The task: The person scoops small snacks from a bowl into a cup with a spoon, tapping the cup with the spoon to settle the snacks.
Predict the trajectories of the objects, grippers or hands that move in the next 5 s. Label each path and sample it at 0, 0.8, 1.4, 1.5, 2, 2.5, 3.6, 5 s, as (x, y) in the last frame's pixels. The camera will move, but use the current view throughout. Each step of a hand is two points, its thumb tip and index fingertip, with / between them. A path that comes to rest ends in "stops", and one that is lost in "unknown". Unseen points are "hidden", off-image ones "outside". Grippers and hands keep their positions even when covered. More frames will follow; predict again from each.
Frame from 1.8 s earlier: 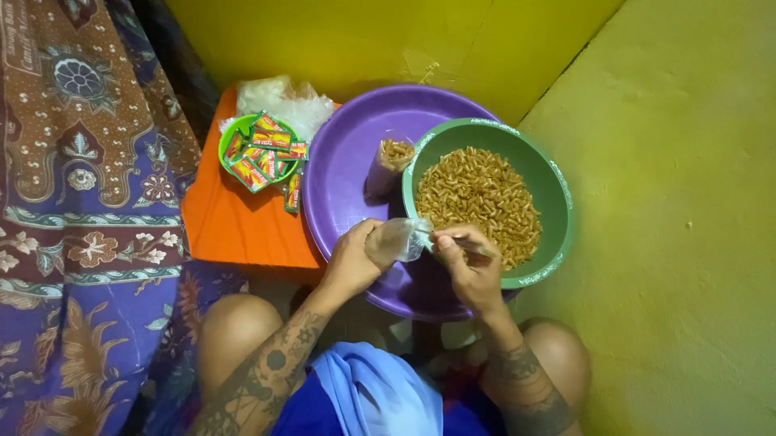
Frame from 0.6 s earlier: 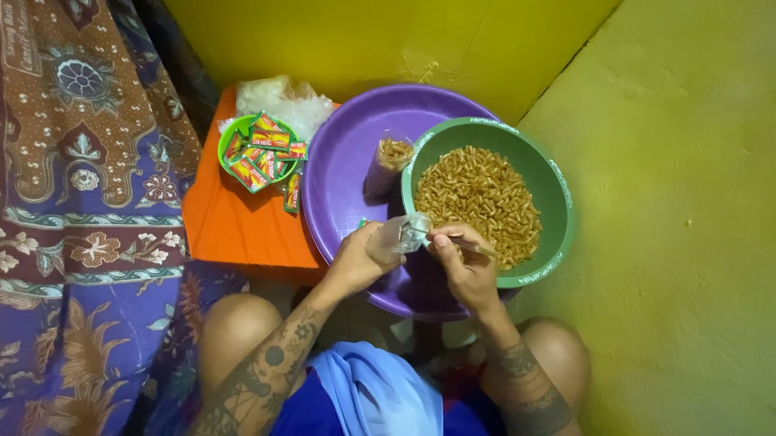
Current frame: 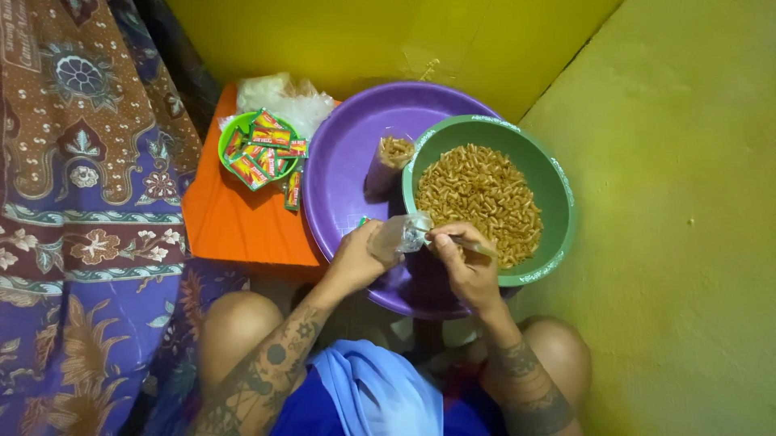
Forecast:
small clear plastic bag: (399, 235) (399, 245) (397, 246) (396, 246) (396, 249) (401, 243) (399, 243) (318, 192)
metal spoon: (452, 240) (445, 247) (442, 254) (435, 256) (433, 261) (447, 253) (455, 248) (496, 214)
left hand: (402, 262)/(392, 237) (402, 269)/(397, 240) (406, 268)/(399, 243) (406, 268)/(399, 243) (415, 273)/(405, 241) (403, 268)/(401, 241) (397, 267)/(395, 244) (353, 209)/(344, 209)
right hand: (435, 236)/(428, 234) (421, 248)/(416, 244) (416, 249)/(405, 248) (408, 254)/(404, 248) (406, 254)/(402, 252) (420, 244)/(414, 242) (431, 237)/(420, 235) (495, 206)/(481, 214)

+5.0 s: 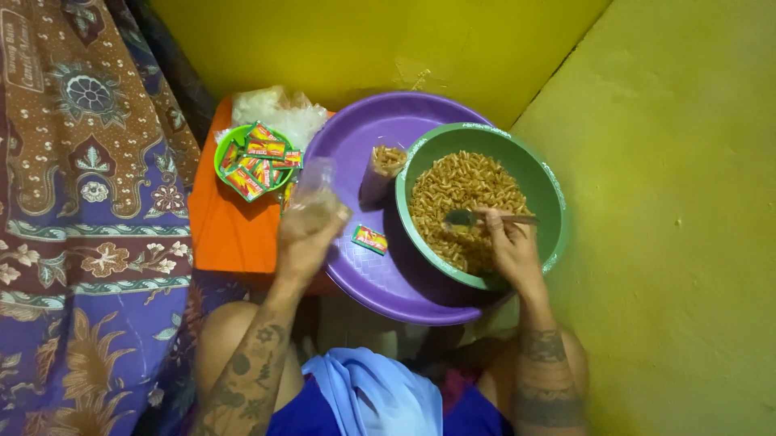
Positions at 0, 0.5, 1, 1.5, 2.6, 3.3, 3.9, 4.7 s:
small clear plastic bag: (312, 200) (337, 211) (374, 227) (392, 243) (396, 256) stops
metal spoon: (487, 218) (479, 223) (485, 215) (488, 217) (439, 241) (447, 242) (437, 247) (441, 244)
left hand: (346, 216)/(338, 216) (365, 227)/(341, 205) (400, 263)/(384, 231) (400, 276)/(388, 244) (401, 278)/(395, 250) (407, 276)/(396, 252) (404, 277)/(395, 254) (399, 276)/(395, 249)
right hand: (486, 210)/(473, 219) (475, 214)/(467, 245) (484, 207)/(468, 217) (488, 205)/(467, 216) (413, 246)/(407, 249) (423, 241)/(413, 238) (409, 247)/(402, 245) (417, 246)/(407, 245)

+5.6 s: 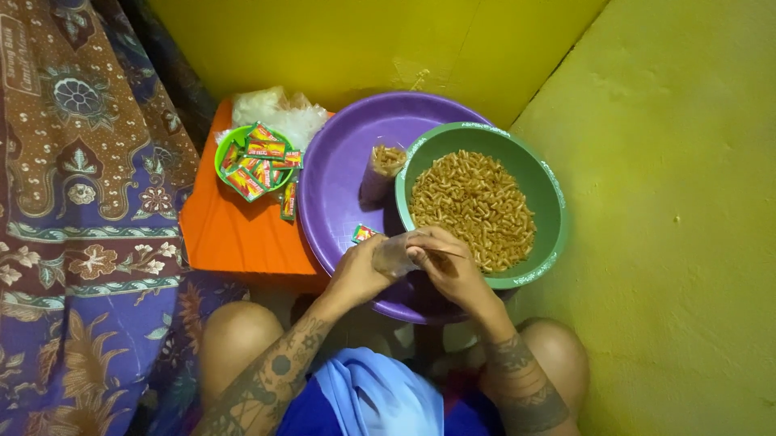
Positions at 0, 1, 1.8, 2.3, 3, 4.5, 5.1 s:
metal spoon: (434, 249) (434, 252) (441, 252) (459, 242) (474, 223) (429, 245) (435, 254)
left hand: (398, 277)/(392, 251) (400, 277)/(394, 250) (407, 291)/(399, 260) (394, 283)/(391, 257) (398, 275)/(388, 249) (393, 275)/(390, 248) (404, 281)/(397, 256)
right hand: (409, 250)/(402, 246) (410, 251)/(401, 249) (417, 243)/(407, 240) (441, 233)/(429, 224) (465, 228)/(459, 238) (411, 247)/(407, 242) (413, 250)/(403, 249)

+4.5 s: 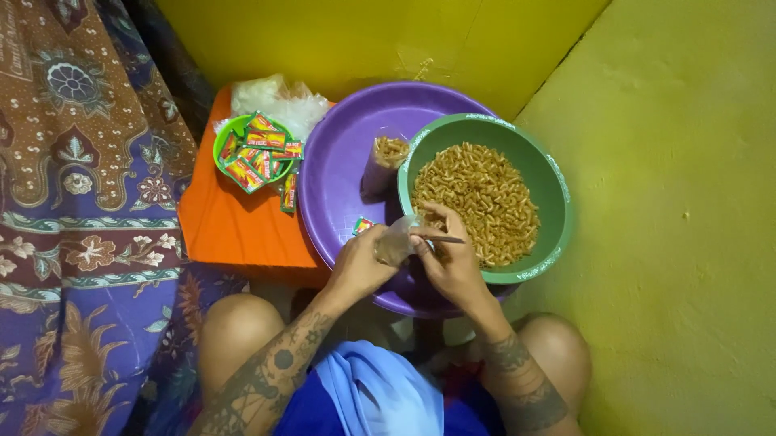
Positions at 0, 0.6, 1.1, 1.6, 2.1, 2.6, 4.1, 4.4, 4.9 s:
small clear plastic bag: (396, 241) (399, 246) (390, 251) (385, 251) (390, 241) (391, 248) (406, 263) stops
metal spoon: (430, 237) (437, 246) (428, 248) (421, 249) (422, 251) (423, 253) (458, 242) (459, 237) (451, 243)
left hand: (393, 267)/(391, 240) (404, 273)/(397, 248) (396, 260)/(394, 237) (389, 242)/(390, 238) (400, 223)/(399, 221) (392, 249)/(398, 236) (391, 229)/(412, 248) (415, 310)/(416, 258) (399, 291)/(409, 245)
right hand: (413, 239)/(408, 234) (414, 242)/(404, 241) (410, 243)/(403, 243) (399, 248)/(393, 242) (399, 252)/(397, 250) (407, 243)/(396, 236) (431, 238)/(414, 239) (430, 237)/(413, 240) (424, 240)/(413, 240)

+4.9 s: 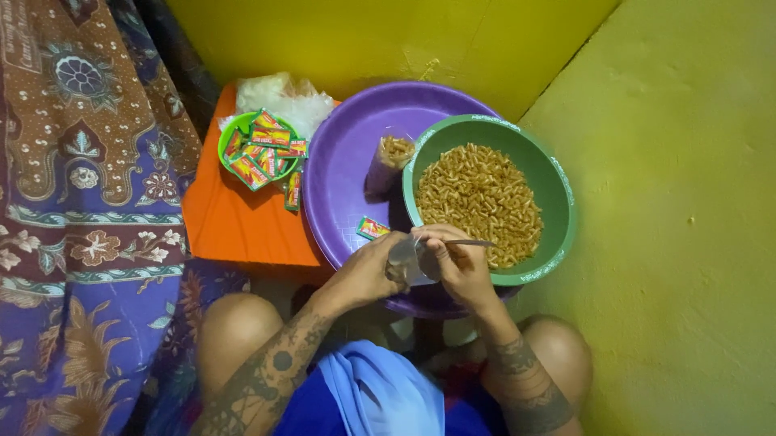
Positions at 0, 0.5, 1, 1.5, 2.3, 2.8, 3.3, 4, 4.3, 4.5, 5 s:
small clear plastic bag: (410, 262) (402, 237) (401, 227) (405, 230) (401, 233) (405, 235) stops
left hand: (401, 290)/(411, 244) (399, 266)/(399, 228) (415, 259)/(398, 226) (402, 254)/(397, 229) (396, 254)/(395, 229) (401, 258)/(399, 229) stops
right hand: (428, 239)/(417, 239) (426, 238)/(422, 224) (443, 232)/(435, 230) (449, 231)/(440, 230) (426, 240)/(425, 241) (435, 237)/(430, 241) (452, 229)/(442, 230) (424, 238)/(419, 237) (429, 233)/(423, 233) (433, 233)/(425, 233) (436, 232)/(426, 231)

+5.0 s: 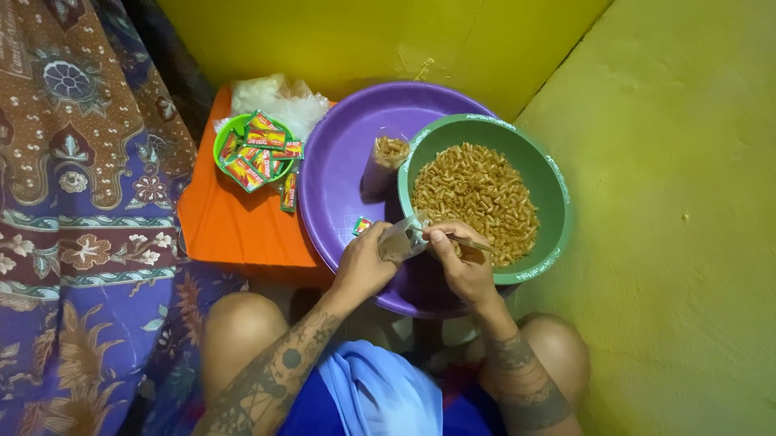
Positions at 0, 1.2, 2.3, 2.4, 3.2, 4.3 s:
left hand: (392, 260)/(397, 235) (400, 263)/(403, 235) (405, 267)/(405, 238) stops
right hand: (432, 233)/(422, 232) (416, 240)/(406, 240) stops

